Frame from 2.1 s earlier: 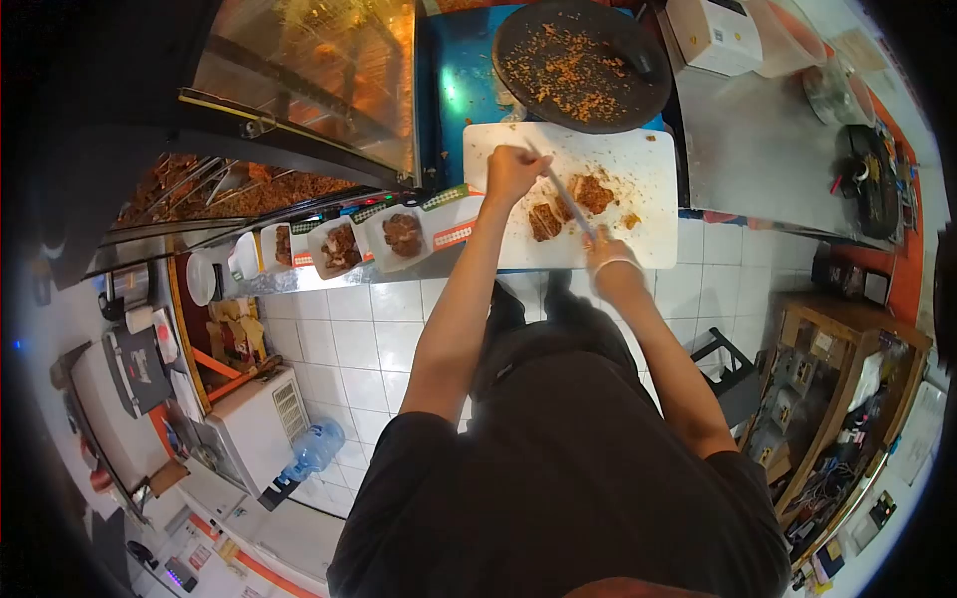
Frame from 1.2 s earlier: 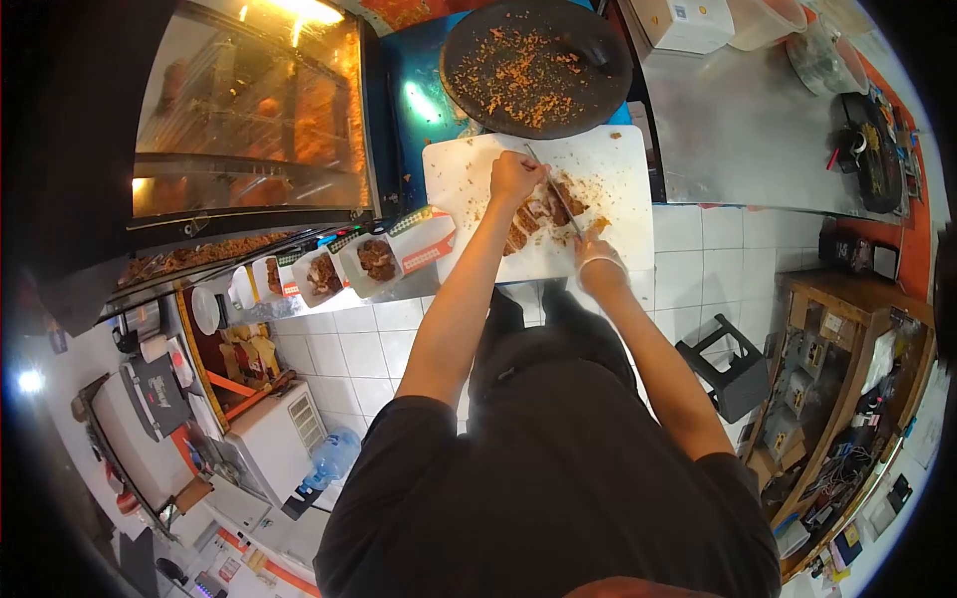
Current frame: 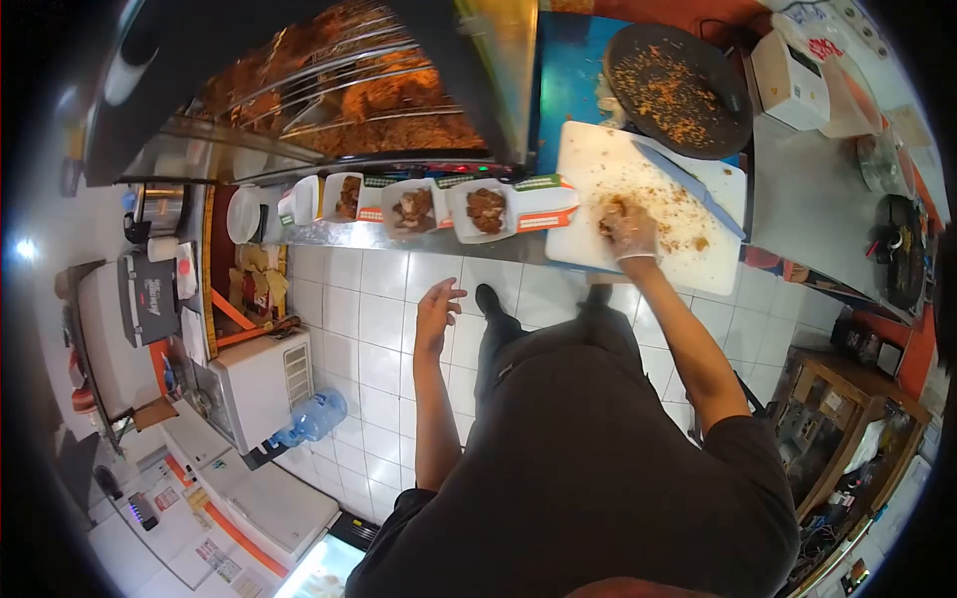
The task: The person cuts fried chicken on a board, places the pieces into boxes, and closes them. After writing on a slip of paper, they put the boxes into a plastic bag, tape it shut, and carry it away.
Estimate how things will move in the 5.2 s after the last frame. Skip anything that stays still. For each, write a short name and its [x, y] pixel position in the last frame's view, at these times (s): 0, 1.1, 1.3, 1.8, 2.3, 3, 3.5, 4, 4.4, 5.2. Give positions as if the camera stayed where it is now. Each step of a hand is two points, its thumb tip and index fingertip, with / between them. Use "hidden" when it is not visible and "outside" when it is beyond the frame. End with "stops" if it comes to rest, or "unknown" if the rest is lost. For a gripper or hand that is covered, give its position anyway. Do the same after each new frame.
sliced fried chicken pieces: [616, 221] [310, 207] [312, 201] [312, 201] [312, 201] [312, 201] [312, 201] [312, 201] [312, 201] [303, 201]
white, orange and green takeaway box: [504, 208] [504, 208] [504, 208] [504, 208] [504, 208] [504, 208] [504, 208] [504, 208] [497, 208] [512, 242]
sliding glass door of the food warmer: hidden [224, 163] [224, 163] [224, 163] [224, 163] [220, 153] [264, 138] [323, 123] stops
left hand: [447, 285]/[455, 280] [360, 386]/[365, 380] [378, 316]/[369, 290] [628, 204]/[628, 179] [533, 226]/[525, 190] [165, 158]/[155, 166] [231, 139]/[205, 145] [313, 213]/[308, 211] [333, 199]/[329, 201] [320, 210]/[319, 212]
right hand: [606, 232]/[605, 210] [295, 217]/[288, 207] [361, 234]/[365, 223] [628, 212]/[641, 187] [643, 155]/[631, 137] [628, 290]/[643, 278] [488, 233]/[501, 239] [497, 239]/[511, 242] [458, 206]/[464, 194] [479, 248]/[485, 232]

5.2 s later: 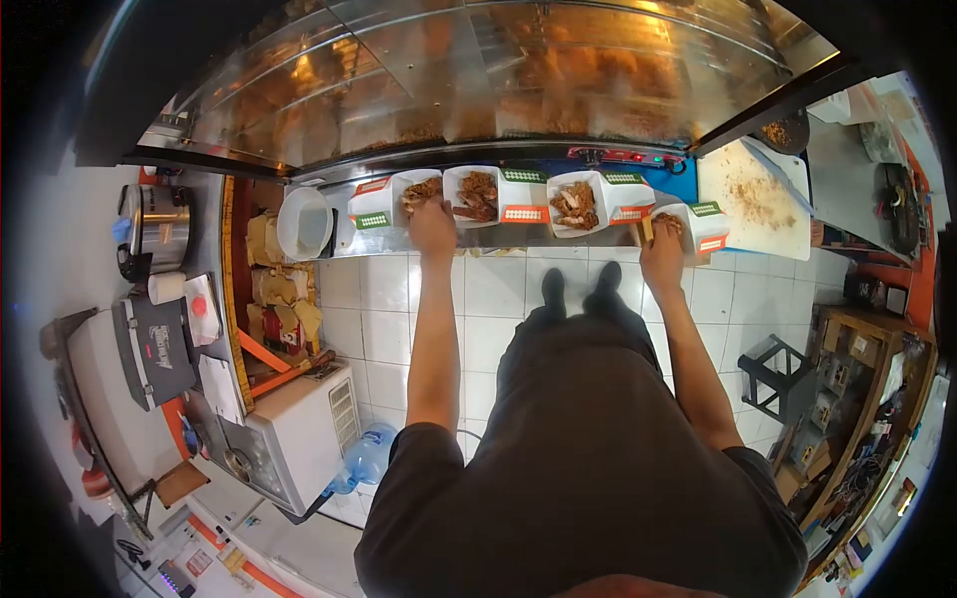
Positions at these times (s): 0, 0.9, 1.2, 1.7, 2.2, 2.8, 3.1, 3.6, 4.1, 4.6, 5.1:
sliced fried chicken pieces: [422, 193] [422, 191] [421, 193] hidden hidden hidden hidden hidden hidden [836, 159] [836, 159]
white, orange and green takeaway box: [404, 200] [404, 197] [403, 198] [415, 191] [426, 193] [475, 203] [645, 221] [853, 200] [840, 148] [833, 153] [833, 153]
white, orange and green takeaway box: [487, 196] [491, 195] [491, 193] [509, 201] [525, 202] [588, 221] [729, 263] [866, 264] [856, 199] stops
white, orange and green takeaway box: [589, 202] [589, 201] [590, 199] [620, 218] [632, 228] [726, 244] [809, 264] [885, 283] [878, 203] [858, 185] [858, 185]
white, orange and green takeaway box: [685, 230] [654, 271] [652, 267] [671, 273] [666, 282] [747, 293] [812, 307] [884, 318] [883, 211] [870, 174] [868, 177]
left hand: [449, 204]/[444, 207] [446, 202]/[442, 203] [447, 198]/[440, 199] [456, 192]/[455, 177] [472, 193]/[474, 182] [523, 211]/[527, 194] [689, 243]/[687, 234] [861, 230]/[863, 224] [851, 173]/[851, 168] [858, 187]/[856, 192] [873, 243]/[870, 242]
right hand: [651, 238]/[657, 222] [592, 226]/[606, 232] [596, 226]/[604, 229] [634, 230]/[642, 235] [662, 244]/[668, 249] [754, 268]/[758, 272] [827, 289]/[827, 292] [895, 299]/[894, 300] [889, 213]/[889, 212] [870, 184]/[867, 176] [883, 214]/[881, 211]

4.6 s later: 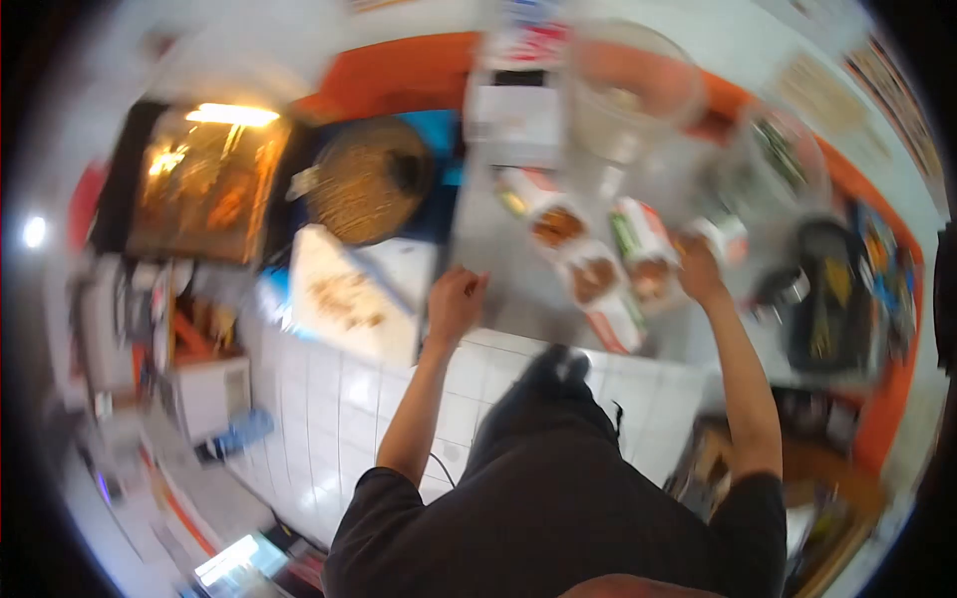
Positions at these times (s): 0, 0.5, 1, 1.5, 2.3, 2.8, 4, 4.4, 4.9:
white, orange and green takeaway box: [600, 292] [600, 292] [600, 292] [600, 292] [600, 292] [600, 292] [600, 292] [593, 309] [608, 331]
white printed paper slip: hidden hidden hidden [135, 283] [726, 315] [719, 317] stops
red pen: [744, 302] [744, 302] [744, 302] [744, 302] [754, 359] [738, 346] [722, 318] stops
left hand: [486, 276]/[478, 286] [130, 330]/[130, 329] [101, 241]/[103, 240] [124, 302]/[124, 296] [721, 323]/[730, 302] [711, 327]/[720, 302] [554, 281]/[543, 275] [554, 321]/[552, 286] [614, 310]/[611, 300]
right hand: [680, 262]/[677, 246] [680, 319]/[682, 312] [632, 400]/[635, 396] [667, 369]/[671, 364] [749, 369]/[749, 367] [743, 338]/[733, 340] [702, 341]/[702, 333] [637, 346]/[625, 352] [635, 343]/[632, 346]

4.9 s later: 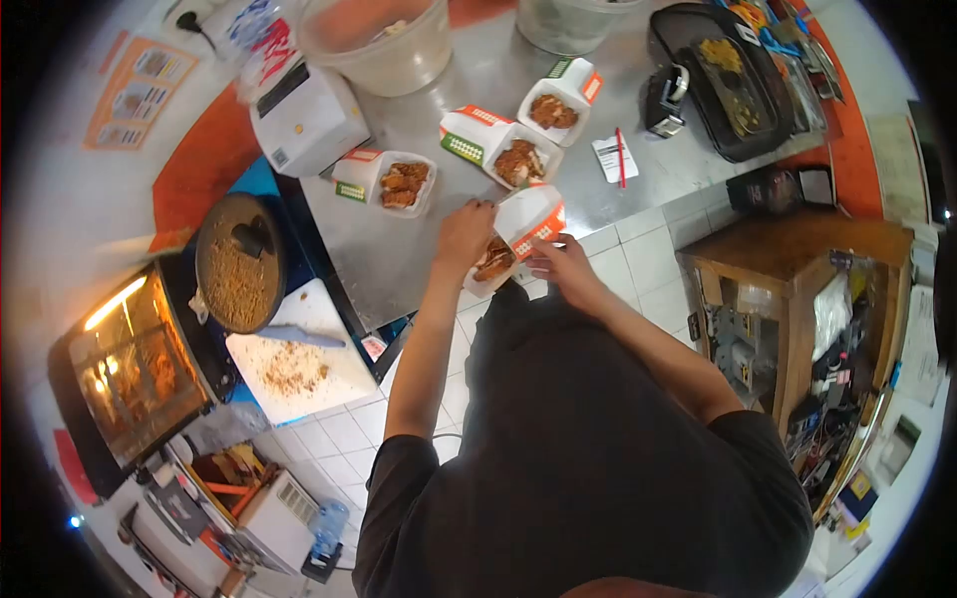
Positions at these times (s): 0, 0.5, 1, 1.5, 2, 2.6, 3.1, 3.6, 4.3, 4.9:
white, orange and green takeaway box: [508, 242] [481, 238] [484, 244] [483, 245] [482, 238] [492, 229] [482, 231] [489, 229] [463, 220] [467, 234]
left hand: [498, 221]/[491, 213] [441, 233]/[440, 216] [456, 249]/[447, 244] [464, 258]/[439, 254] [467, 254]/[453, 254] [512, 253]/[485, 226] [509, 251]/[472, 235] [503, 245]/[479, 228] [467, 245]/[435, 220] [365, 204]/[371, 210]
right hand: [536, 239]/[540, 241] [512, 226]/[509, 203] [512, 244]/[508, 216] [509, 254]/[519, 240] [506, 233]/[502, 234] [685, 108]/[680, 115] [666, 133]/[667, 143] [503, 232]/[524, 222] [514, 224]/[516, 215] [366, 177]/[398, 142]

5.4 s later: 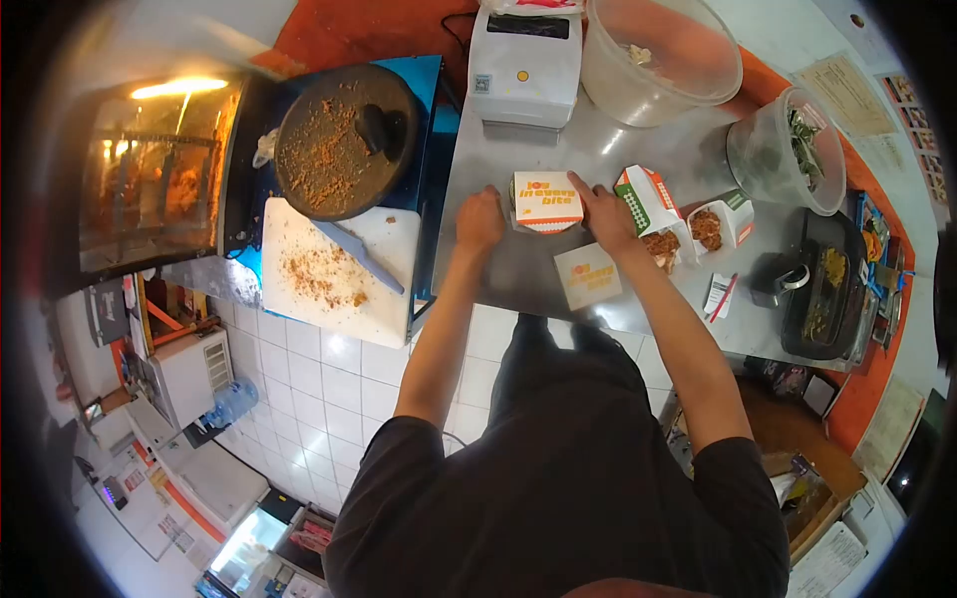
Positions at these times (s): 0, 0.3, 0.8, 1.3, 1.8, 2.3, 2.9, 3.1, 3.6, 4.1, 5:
white, orange and green takeaway box: [546, 200] [546, 199] [540, 194] [536, 180] [549, 177] [572, 188] [673, 263] [686, 293] [594, 278] [588, 286] [588, 286]
white, orange and green takeaway box: [655, 226] [655, 226] [655, 226] [655, 226] [655, 226] [655, 226] [655, 226] [655, 226] [653, 239] [626, 219] [627, 190]
left hand: [497, 200]/[494, 189] [524, 199]/[515, 204] [519, 198]/[510, 204] [519, 198]/[509, 201] [546, 208]/[541, 170] [580, 223]/[558, 187] [686, 285]/[667, 252] [676, 317]/[668, 276] [588, 303]/[587, 267] [618, 198]/[613, 195] [599, 177]/[602, 164]
right hand: [588, 208]/[573, 171] [586, 199]/[585, 188] [572, 199]/[571, 199] [567, 179]/[559, 183] [728, 244]/[724, 242] [772, 305]/[769, 301] [749, 313]/[742, 306] [716, 330]/[716, 319] [690, 264]/[682, 272] [651, 270]/[661, 269] [664, 216]/[671, 186]

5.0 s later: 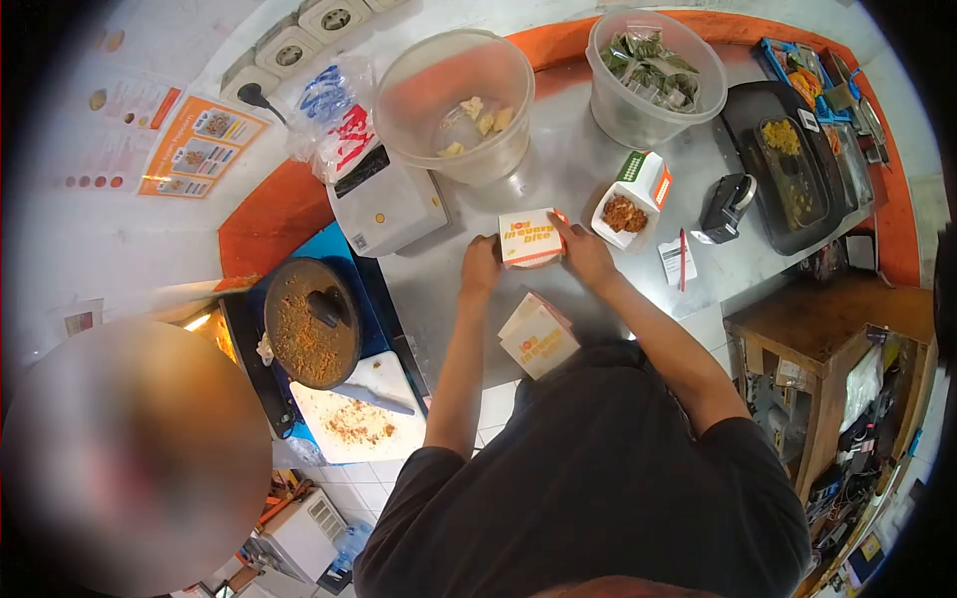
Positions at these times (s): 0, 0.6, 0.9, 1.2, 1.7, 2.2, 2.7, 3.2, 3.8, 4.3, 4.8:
white, orange and green takeaway box: [529, 236] [528, 233] [521, 242] [516, 231] [521, 231] [515, 220] [538, 205] [543, 305] [537, 338] stops
white, orange and green takeaway box: [630, 203] [630, 203] [630, 203] [630, 203] [630, 203] [630, 203] [630, 203] [630, 203] [629, 207] [584, 207] [586, 215]
left hand: [495, 246]/[493, 231] [509, 247]/[491, 245] [501, 252]/[499, 258] [495, 241]/[505, 243] [529, 254]/[518, 228] [527, 245]/[521, 207] [564, 229]/[528, 192] [558, 352]/[541, 285] [586, 300]/[563, 255] [560, 191]/[550, 191] [559, 210]/[554, 215]
right hand: [567, 240]/[555, 211] [557, 235]/[561, 229] [547, 243]/[548, 243] [547, 232]/[543, 233] [586, 232]/[585, 229] [734, 220]/[726, 221] [701, 241]/[701, 246] [575, 332]/[603, 314] [645, 185]/[651, 197] [621, 212]/[621, 189] [615, 218]/[610, 201]

